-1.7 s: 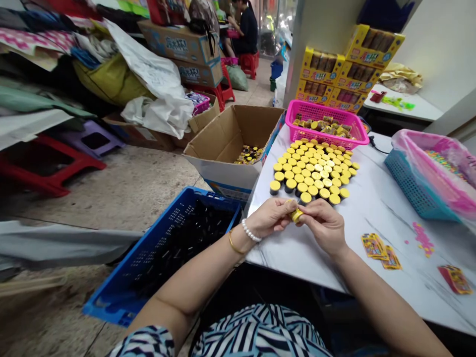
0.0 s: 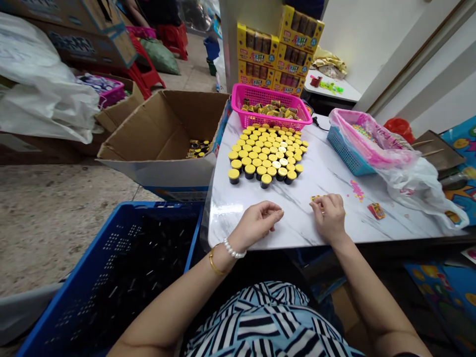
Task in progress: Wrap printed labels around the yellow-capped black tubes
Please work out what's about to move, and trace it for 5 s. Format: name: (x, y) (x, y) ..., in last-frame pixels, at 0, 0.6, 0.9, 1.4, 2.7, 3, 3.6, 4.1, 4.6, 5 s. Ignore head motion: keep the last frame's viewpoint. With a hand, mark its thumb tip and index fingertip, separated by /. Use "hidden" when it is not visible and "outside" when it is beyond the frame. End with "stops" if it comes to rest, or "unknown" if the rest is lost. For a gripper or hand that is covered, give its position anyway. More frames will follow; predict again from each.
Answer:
yellow printed label sleeve: (316, 200) (308, 196) (294, 203) (270, 207) (258, 208) (233, 202) (249, 178) (256, 177) (258, 180) (259, 180)
left hand: (284, 212)/(280, 213) (282, 202)/(279, 206) (288, 207)/(288, 211) (267, 199)/(266, 205) (259, 211)/(257, 208) (237, 202)/(239, 206) (242, 174)/(241, 178) (251, 173)/(251, 175) (257, 175)/(256, 179) (257, 176)/(256, 179)
right hand: (315, 204)/(315, 204) (310, 197)/(309, 200) (299, 211)/(297, 209) (271, 204)/(274, 208) (260, 212)/(262, 217) (259, 186)/(267, 182) (277, 174)/(273, 163) (274, 176)/(274, 169) (275, 177)/(277, 172) (273, 177)/(277, 175)

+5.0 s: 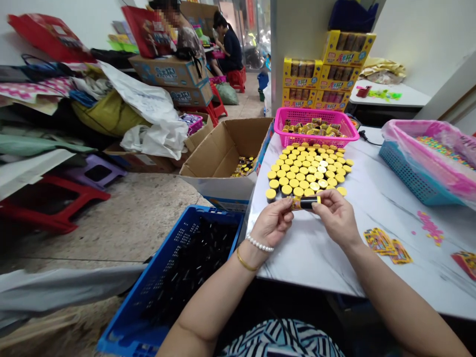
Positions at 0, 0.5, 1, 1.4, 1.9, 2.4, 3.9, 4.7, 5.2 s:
yellow printed label sleeve: (296, 203) (293, 206) (300, 201) (308, 195) (302, 196) (303, 194) (307, 199) stops
yellow-capped black tube: (309, 202) (306, 207) (307, 203) (314, 198) (306, 197) (305, 194) (308, 201) stops
left hand: (294, 199)/(293, 202) (291, 200)/(288, 203) (287, 200)/(282, 193) (318, 194)/(312, 195) (309, 197)/(306, 192) (312, 202)/(308, 193) (305, 194)/(304, 204) (305, 192)/(303, 211) (307, 194)/(303, 204)
right hand: (312, 202)/(316, 199) (306, 214)/(313, 204) (307, 211)/(315, 200) (317, 208)/(326, 195) (311, 206)/(314, 198) (311, 201)/(314, 198) (317, 209)/(317, 203) (314, 211)/(316, 209) (316, 209)/(317, 202)

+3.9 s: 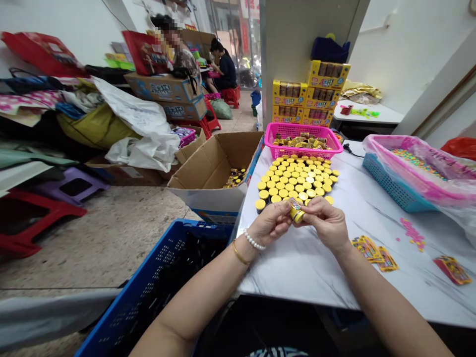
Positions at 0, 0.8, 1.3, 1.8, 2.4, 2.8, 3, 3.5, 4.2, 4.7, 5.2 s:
yellow printed label sleeve: hidden hidden hidden hidden hidden hidden hidden (337, 235) (302, 212) (304, 212) (299, 213)
left hand: (292, 203)/(293, 215) (292, 203)/(291, 221) (293, 204)/(291, 214) (294, 202)/(295, 219) (291, 198)/(296, 224) (305, 214)/(304, 212) (310, 219)/(308, 218) (319, 233)/(315, 230) (296, 207)/(290, 210) (299, 212)/(297, 211) (296, 211)/(294, 210)
right hand: (303, 218)/(304, 213) (301, 220)/(302, 218) (303, 218)/(304, 212) (302, 220)/(303, 216) (299, 214)/(301, 210) (323, 139)/(323, 128) (352, 204)/(349, 201) (344, 235)/(341, 233) (309, 205)/(311, 217) (310, 206)/(311, 215) (305, 212)/(305, 218)

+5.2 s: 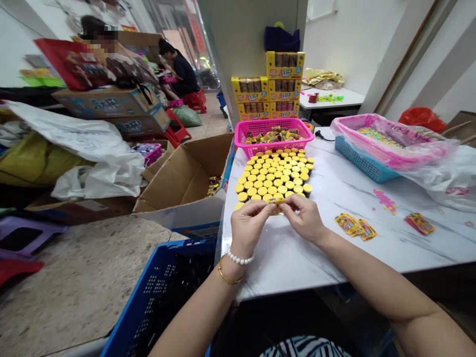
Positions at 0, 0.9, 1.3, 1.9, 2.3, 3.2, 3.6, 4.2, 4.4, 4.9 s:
yellow-capped black tube: hidden hidden hidden (307, 191) (299, 188) (283, 204) (284, 200) (283, 203) (283, 202) (281, 208)
left hand: (273, 205)/(271, 205) (274, 205)/(273, 207) (274, 205)/(275, 210) (276, 207)/(276, 212) (274, 204)/(273, 205) (271, 201)/(270, 204) (267, 200)/(264, 203) (269, 200)/(266, 202) (268, 199)/(268, 202) (271, 206)/(270, 190)
right hand: (282, 204)/(284, 210) (280, 208)/(282, 213) (279, 206)/(282, 213) (309, 193)/(305, 187) (306, 188)/(301, 182) (284, 207)/(291, 198) (287, 204)/(292, 192) (285, 205)/(292, 197) (285, 204)/(292, 197) (284, 214)/(287, 199)

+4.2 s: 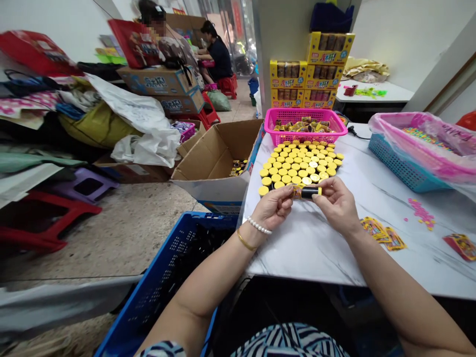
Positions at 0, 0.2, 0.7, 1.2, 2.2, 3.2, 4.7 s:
yellow-capped black tube: (311, 191) (312, 191) (311, 195) (303, 192) (297, 194) (294, 199) (299, 197)
left hand: (295, 187)/(291, 189) (295, 186)/(294, 189) (299, 192)/(298, 177) (303, 196)/(301, 186) (303, 191)/(302, 191) (301, 186)/(297, 201) (297, 183)/(301, 200)
right hand: (312, 194)/(319, 187) (312, 193)/(319, 187) (311, 202)/(317, 187) (307, 200)/(308, 188) (305, 200)/(304, 190) (298, 207)/(301, 197) (304, 205)/(301, 196)

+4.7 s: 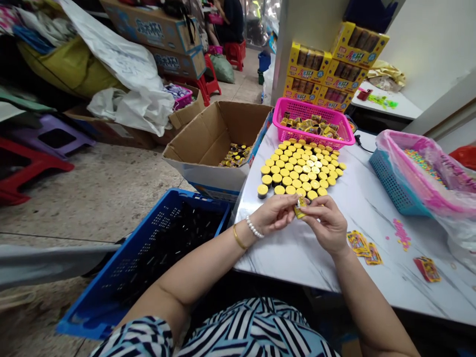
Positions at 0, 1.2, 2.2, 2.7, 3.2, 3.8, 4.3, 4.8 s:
yellow printed label sleeve: (300, 206) (302, 206) (332, 122) hidden hidden hidden hidden hidden
yellow-capped black tube: (300, 208) (303, 208) (332, 122) hidden hidden hidden hidden hidden
yellow-capped black tube: (263, 191) (263, 191) (263, 191) (264, 195) (291, 222) stops
yellow printed label sleeve: hidden hidden hidden hidden (332, 243) (297, 255) (298, 256) (285, 254)
left hand: (302, 195)/(301, 210) (305, 203)/(303, 214) (302, 226)/(300, 218) (269, 202)/(263, 188) (292, 229)/(286, 213) (294, 258)/(290, 261) (288, 269)/(291, 263) (285, 260)/(281, 260)
right hand: (304, 217)/(303, 209) (308, 210)/(309, 204) (336, 129)/(346, 116) (366, 235)/(364, 230) (340, 247)/(337, 243) (302, 253)/(300, 261) (304, 255)/(296, 258) (291, 258)/(289, 262)

